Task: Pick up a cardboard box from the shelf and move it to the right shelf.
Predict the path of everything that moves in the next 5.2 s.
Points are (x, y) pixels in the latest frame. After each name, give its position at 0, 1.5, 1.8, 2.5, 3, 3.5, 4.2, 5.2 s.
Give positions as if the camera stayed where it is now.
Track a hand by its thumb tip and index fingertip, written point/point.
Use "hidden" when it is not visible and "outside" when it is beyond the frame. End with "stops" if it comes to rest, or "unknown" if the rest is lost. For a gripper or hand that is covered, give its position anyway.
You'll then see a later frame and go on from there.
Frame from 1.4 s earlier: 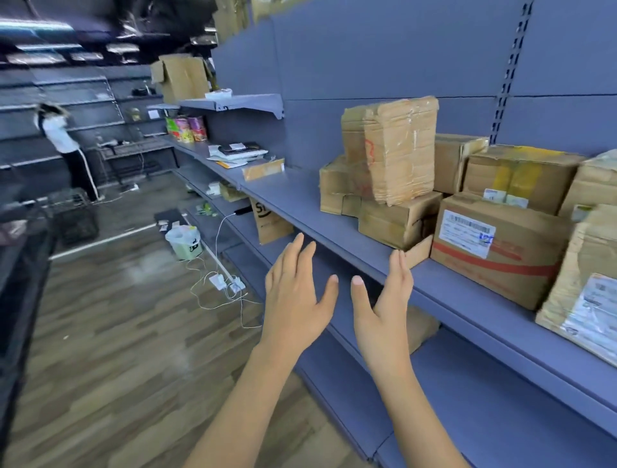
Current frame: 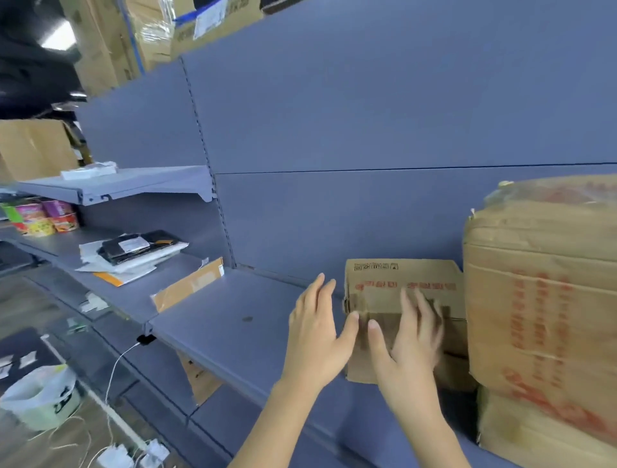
small cardboard box with red lettering: (407, 314) (346, 304) (324, 294) (321, 302) (325, 329) (300, 310) (308, 316) (301, 327)
left hand: (354, 309)/(333, 273) (309, 291)/(300, 277) (293, 298)/(282, 292) (273, 333)/(295, 310) (278, 302)/(298, 304) (253, 303)/(269, 295) (276, 322)/(296, 322) (263, 319)/(258, 291)
right hand: (373, 318)/(402, 288) (327, 335)/(392, 321) (290, 329)/(343, 294) (356, 343)/(359, 330) (386, 371)/(401, 332) (349, 307)/(325, 317) (345, 319)/(331, 286) (336, 322)/(356, 296)

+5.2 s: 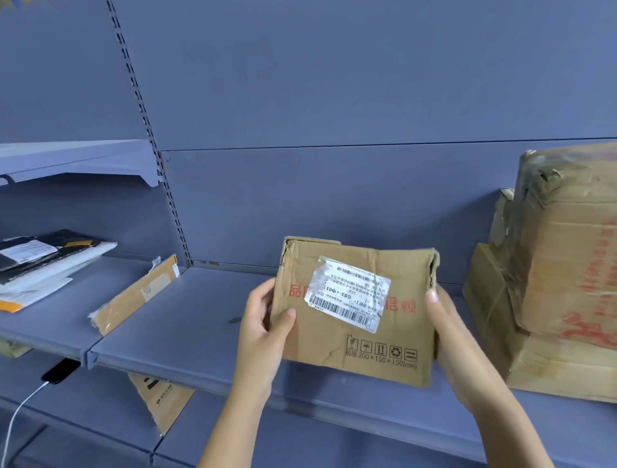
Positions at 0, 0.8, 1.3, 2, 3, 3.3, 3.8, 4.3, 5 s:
small cardboard box with red lettering: (357, 311) (348, 312) (347, 304) (342, 313) (337, 287) (354, 285) (482, 438) hidden hidden
left hand: (292, 311)/(283, 280) (297, 256)/(304, 253) (291, 254)/(298, 253) (290, 298)/(320, 305) (261, 289)/(268, 294) (277, 299)/(283, 309) (321, 461)/outside unknown
right hand: (421, 296)/(404, 269) (390, 318)/(403, 278) (401, 322)/(401, 312) (370, 300)/(386, 257) (376, 315)/(376, 295) (399, 335)/(392, 311) outside unknown

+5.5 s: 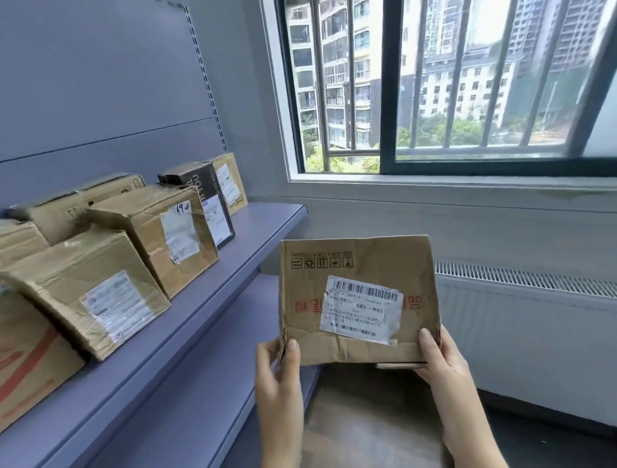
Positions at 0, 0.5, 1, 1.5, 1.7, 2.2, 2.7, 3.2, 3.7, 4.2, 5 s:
small cardboard box with red lettering: (360, 301) (360, 221) (308, 176) (281, 188) (278, 181) (273, 180) (269, 177) (265, 184) (248, 192) (248, 195) (254, 186)
left hand: (292, 340)/(293, 340) (318, 256)/(318, 258) (282, 195)/(277, 204) (260, 216)/(267, 214) (265, 201)/(262, 216) (259, 210)/(262, 209) (256, 206)/(259, 207) (255, 213)/(254, 212) (246, 225)/(243, 221) (245, 229)/(237, 228) (244, 207)/(241, 176)
right hand: (419, 329)/(410, 311) (398, 237)/(393, 226) (338, 188)/(333, 182) (303, 191)/(304, 195) (296, 186)/(299, 190) (290, 181)/(286, 177) (286, 178)/(282, 172) (284, 182)/(277, 185) (269, 199)/(268, 197) (271, 202)/(270, 202) (273, 220)/(260, 216)

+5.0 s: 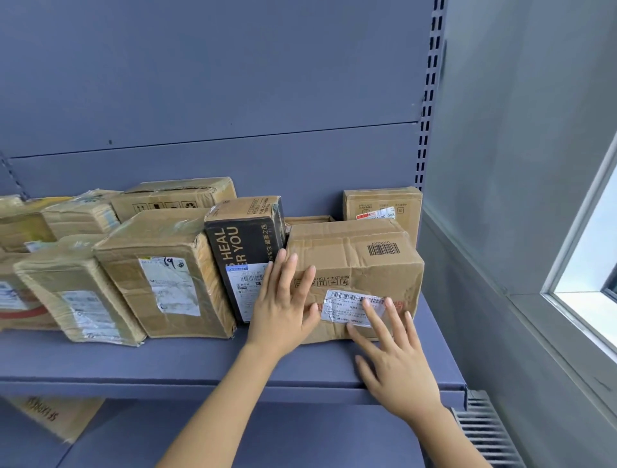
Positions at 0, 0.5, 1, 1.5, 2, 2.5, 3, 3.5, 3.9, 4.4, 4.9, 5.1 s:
small cardboard box with red lettering: (353, 280) (356, 282) (358, 292) stops
left hand: (314, 300)/(311, 258) (297, 343)/(303, 300) (257, 373)/(260, 325) outside outside outside outside outside outside outside outside outside
right hand: (361, 354)/(352, 326) (381, 331)/(389, 295) (376, 334)/(389, 301) (25, 384)/(26, 336) outside outside outside outside outside outside unknown

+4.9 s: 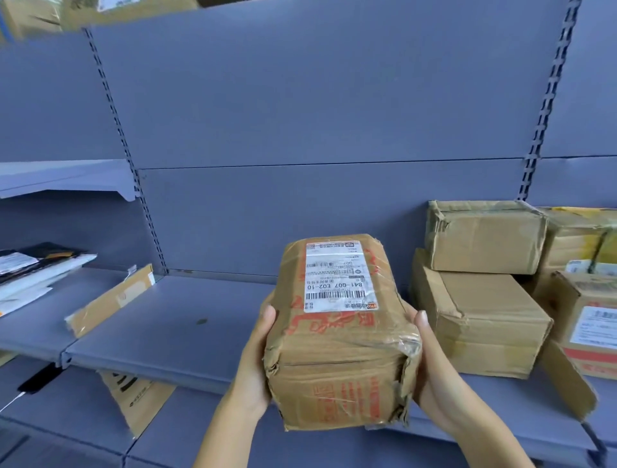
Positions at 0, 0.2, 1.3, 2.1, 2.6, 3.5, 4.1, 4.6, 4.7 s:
worn tape-wrapped cardboard box: (340, 330) (331, 334) (311, 331) (314, 321) (315, 321) (327, 344) outside hidden hidden
left hand: (281, 304)/(307, 299) (274, 332)/(291, 302) (296, 347)/(264, 324) (252, 320)/(258, 327) (285, 292)/(296, 288) (280, 355)/(280, 321) unknown

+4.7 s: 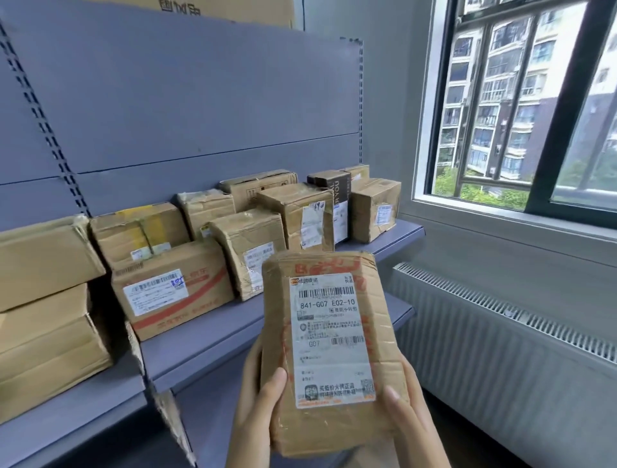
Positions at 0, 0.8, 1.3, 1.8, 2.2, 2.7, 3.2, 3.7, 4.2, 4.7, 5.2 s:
worn tape-wrapped cardboard box: (331, 351) (165, 299) (169, 263) (141, 131) (200, 102) (274, 130) (280, 138) (205, 149) stops
left hand: (289, 373)/(275, 331) (140, 334)/(115, 298) (157, 306)/(121, 273) (116, 160)/(92, 129) (189, 130)/(165, 102) (265, 155)/(243, 129) (280, 159)/(253, 130) (194, 173)/(166, 142) (188, 172)/(159, 148) (187, 177)/(147, 165) (178, 180)/(136, 178)
right hand: (377, 400)/(375, 339) (214, 326)/(219, 291) (217, 298)/(220, 259) (185, 166)/(191, 140) (228, 126)/(234, 106) (298, 139)/(298, 129) (303, 152)/(299, 146) (226, 166)/(225, 154) (216, 167)/(221, 157) (218, 173)/(239, 151) (222, 166)/(238, 147)

